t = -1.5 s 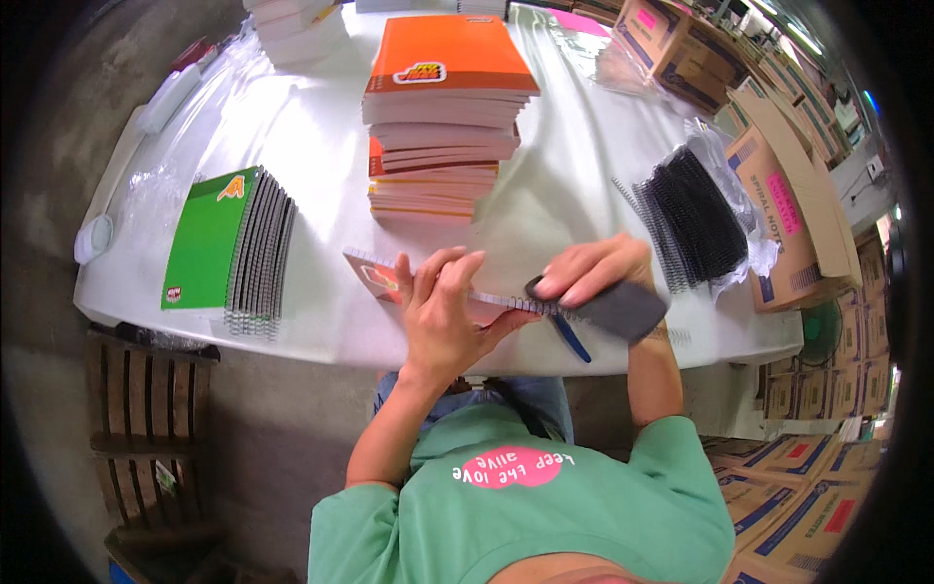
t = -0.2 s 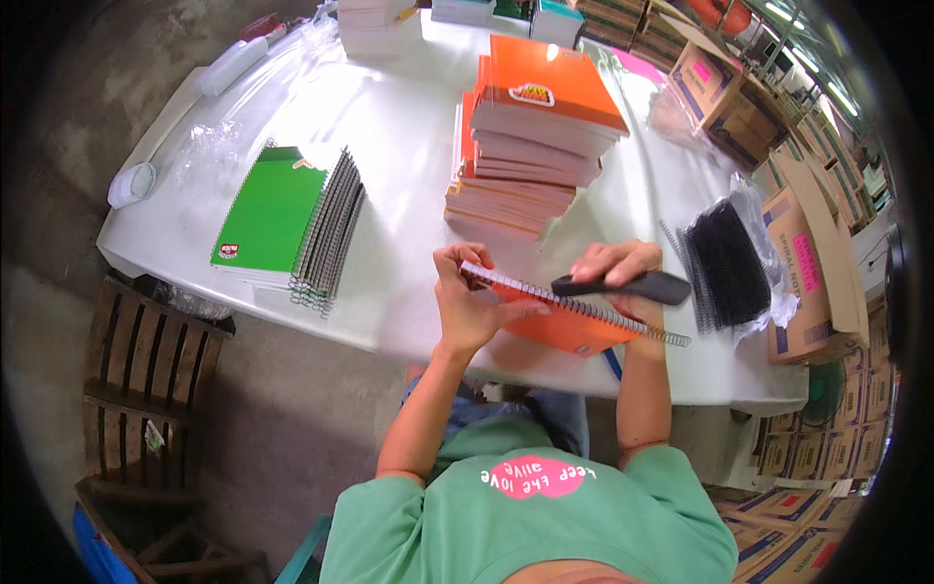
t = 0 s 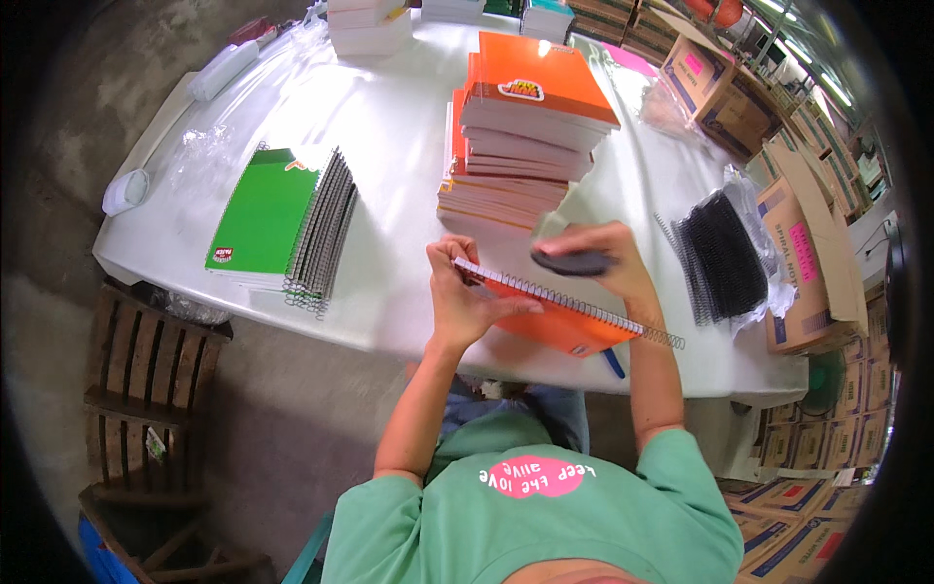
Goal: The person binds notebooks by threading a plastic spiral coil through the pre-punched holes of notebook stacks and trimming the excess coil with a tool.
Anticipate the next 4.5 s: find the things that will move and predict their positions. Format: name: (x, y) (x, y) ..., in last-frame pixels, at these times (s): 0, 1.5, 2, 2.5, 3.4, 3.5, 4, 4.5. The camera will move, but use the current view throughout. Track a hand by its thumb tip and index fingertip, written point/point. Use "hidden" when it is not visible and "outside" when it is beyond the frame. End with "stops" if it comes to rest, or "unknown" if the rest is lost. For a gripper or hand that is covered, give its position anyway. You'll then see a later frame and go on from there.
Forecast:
orange notebook: (555, 318) (554, 259) (559, 264) (571, 271) (443, 288) (387, 279) (271, 209) (280, 210)
black rubber pad: (572, 261) (651, 264) stops
blue-handled cutting pliers: (613, 362) (618, 324) (576, 339) (569, 367) (631, 335) stops
black spiral coil: (576, 305) (573, 249) (583, 252) (587, 263) (398, 239) (323, 237) (226, 206) (234, 197)
left hand: (540, 299)/(461, 257) (535, 290)/(534, 261) (524, 299)/(544, 270) (519, 291)/(518, 272) (294, 359)/(286, 333) (256, 373)/(243, 350) (205, 260)/(191, 243) (201, 257)/(220, 233)
right hand: (557, 274)/(537, 251) (593, 347)/(615, 310) (561, 359)/(565, 316) (550, 394)/(555, 336) (526, 291)/(549, 242) (485, 262)/(502, 209) (309, 147)/(319, 128) (329, 140)/(327, 145)

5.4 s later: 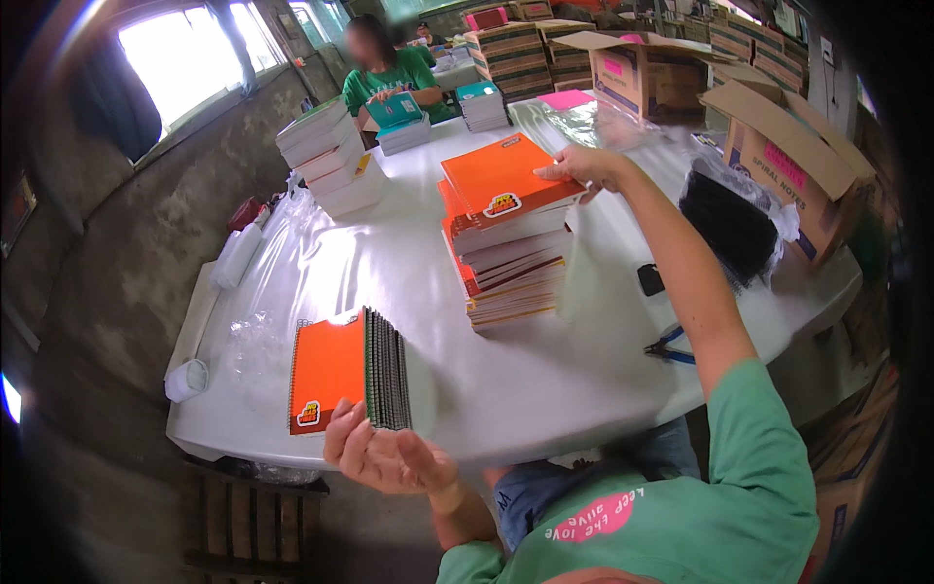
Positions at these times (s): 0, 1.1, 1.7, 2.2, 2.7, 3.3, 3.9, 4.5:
orange notebook: (506, 178) (574, 391) (581, 363) (589, 361) (585, 360) (588, 358) (588, 361) (585, 367)
black spiral coil: hidden hidden hidden hidden hidden hidden (669, 343) (714, 335)
left hand: (397, 438)/(359, 426) (544, 400)/(541, 391) (617, 354)/(608, 351) (620, 353)/(619, 335) (621, 353)/(619, 340) (627, 357)/(624, 332) stops
right hand: (534, 175)/(550, 180) (601, 392)/(599, 377) (648, 363)/(636, 338) (687, 255)/(688, 246) (688, 230)/(691, 224) (668, 300)/(655, 286) (667, 350)/(653, 340) (657, 369)/(654, 340)

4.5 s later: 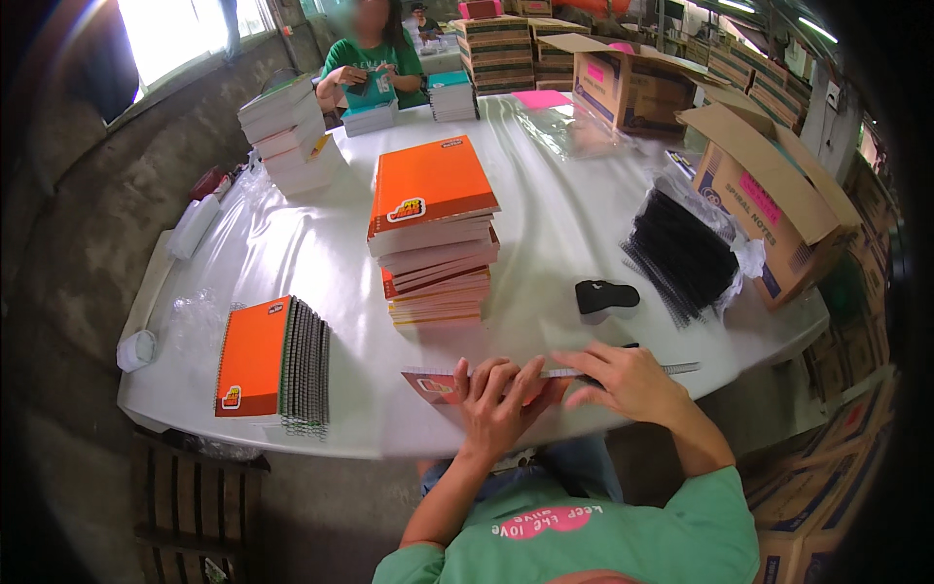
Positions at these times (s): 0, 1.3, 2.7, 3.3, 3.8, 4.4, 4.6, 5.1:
orange notebook: (489, 388) (492, 388) (496, 381) (503, 391) (517, 385) (521, 395) stops
black rubber pad: (606, 296) (603, 292) (564, 356) (585, 354) (521, 341) (514, 376) (515, 372) (440, 358)
black spiral coil: (642, 371) (612, 384) (582, 381) (573, 389) (584, 372) (567, 385) (557, 379) (531, 376)
left hand: (547, 383)/(539, 361) (559, 389)/(532, 377) (560, 389)/(511, 353) (540, 388)/(478, 369) (519, 385)/(455, 367) (506, 387)/(436, 356) (502, 381)/(425, 349) (495, 388)/(423, 354)
right hand: (574, 397)/(575, 367) (616, 300)/(602, 286) (578, 358)/(563, 352) (574, 365)/(561, 353) (539, 353)/(527, 342) (522, 355)/(496, 345) (511, 347)/(478, 339) (479, 358)/(445, 351)

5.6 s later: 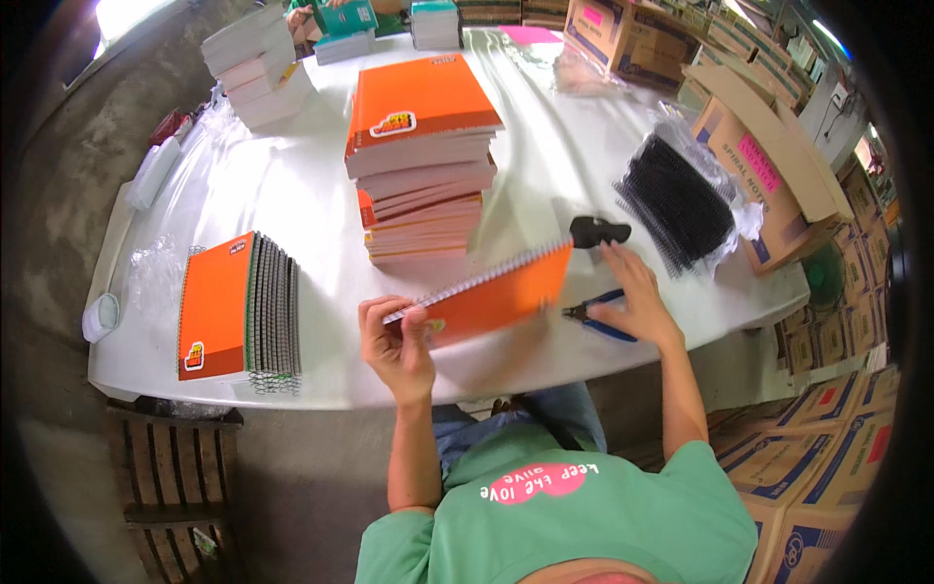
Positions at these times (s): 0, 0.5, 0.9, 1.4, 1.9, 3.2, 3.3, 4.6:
orange notebook: (489, 299) (512, 265) (514, 273) (485, 282) (338, 349) (214, 306) stops
blue-handled cutting pliers: (595, 314) (558, 339) (556, 352) (571, 341) (604, 315) stops
black spiral coil: (482, 276) (524, 259) (542, 264) (485, 258) (317, 306) (249, 312) (251, 304) (251, 304)
left hand: (419, 302)/(417, 305) (498, 310)/(481, 288) (509, 316)/(507, 297) (438, 307)/(393, 285) (251, 417)/(228, 399) (164, 356)/(166, 339) (170, 356)/(176, 334) (337, 353)/(307, 333)
right hand: (602, 298)/(604, 252) (551, 362)/(554, 319) (549, 374)/(541, 335) (568, 358)/(571, 315) (433, 281)/(445, 221) (247, 263)/(264, 208) (252, 253)/(271, 202) (461, 100)/(479, 97)

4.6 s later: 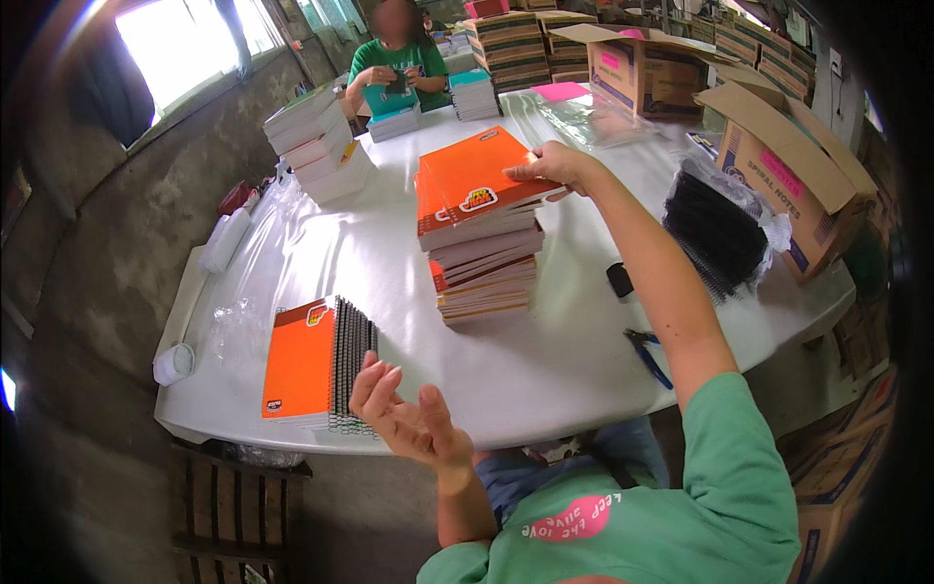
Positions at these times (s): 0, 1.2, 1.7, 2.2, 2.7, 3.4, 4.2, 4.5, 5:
orange notebook: (482, 175) (565, 386) (549, 373) (544, 372) (543, 365) (547, 357) (542, 360) stops
black rubber pad: (619, 280) (619, 280) (619, 280) (619, 280) (619, 280) (619, 280) (619, 280) (634, 276) (653, 341)
black spiral coil: hidden hidden hidden hidden (673, 238) (632, 325) (645, 338) (632, 334) (649, 359)
left hand: (419, 389)/(395, 374) (531, 401)/(526, 393) (520, 361)/(481, 347) (594, 362)/(592, 353) (592, 355)/(591, 343) (594, 345)/(594, 328) (597, 347)/(574, 327) (591, 353)/(569, 333) (600, 355)/(571, 351)
right hand: (503, 177)/(519, 170) (596, 373)/(596, 364) (573, 383)/(577, 371) (656, 273)/(652, 246) (674, 229)/(675, 228) (642, 331)/(633, 318) (646, 340)/(633, 332) (643, 284)/(623, 253) (627, 331)/(619, 320)

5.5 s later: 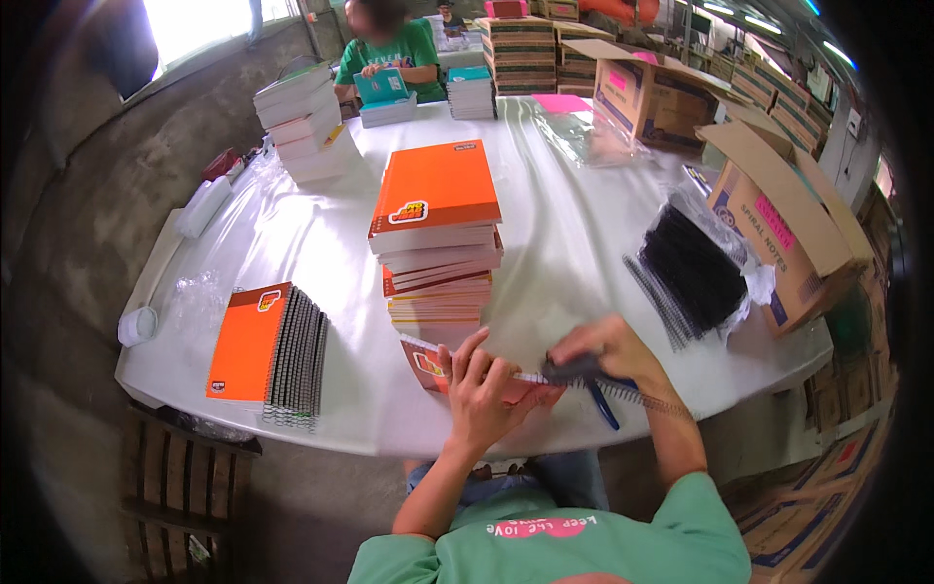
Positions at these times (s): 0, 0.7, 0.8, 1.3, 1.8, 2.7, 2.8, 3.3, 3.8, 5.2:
orange notebook: (485, 377) (500, 386) (492, 389) (490, 387) (498, 377) (507, 388) (506, 393) (503, 397) (518, 342) (444, 369)
black rubber pad: (574, 368) (528, 338) (573, 369) (481, 370) (471, 345) (447, 346) (469, 330) (609, 298) stops
blue-handled cutting pliers: (604, 401) (604, 401) (604, 401) (604, 401) (604, 401) (604, 401) (604, 401) (604, 401) (586, 381) (563, 410)
black spiral coil: (616, 391) (569, 371) (575, 384) (548, 384) (542, 362) (516, 375) (514, 377) (503, 376) (524, 327) (437, 330)
left hand: (546, 388)/(513, 373) (495, 381)/(453, 366) (492, 380)/(449, 366) (477, 380)/(436, 356) (469, 371)/(417, 345) (489, 376)/(421, 338) (493, 382)/(426, 342) (424, 350)/(435, 354) (480, 359)/(473, 342) (333, 403)/(327, 371)
right hand: (582, 367)/(571, 361) (544, 354)/(524, 337) (555, 375)/(542, 361) (508, 364)/(480, 348) (496, 352)/(473, 334) (479, 344)/(449, 330) (473, 346)/(444, 327) (624, 321)/(619, 291) (594, 405)/(605, 374) (552, 381)/(571, 334)

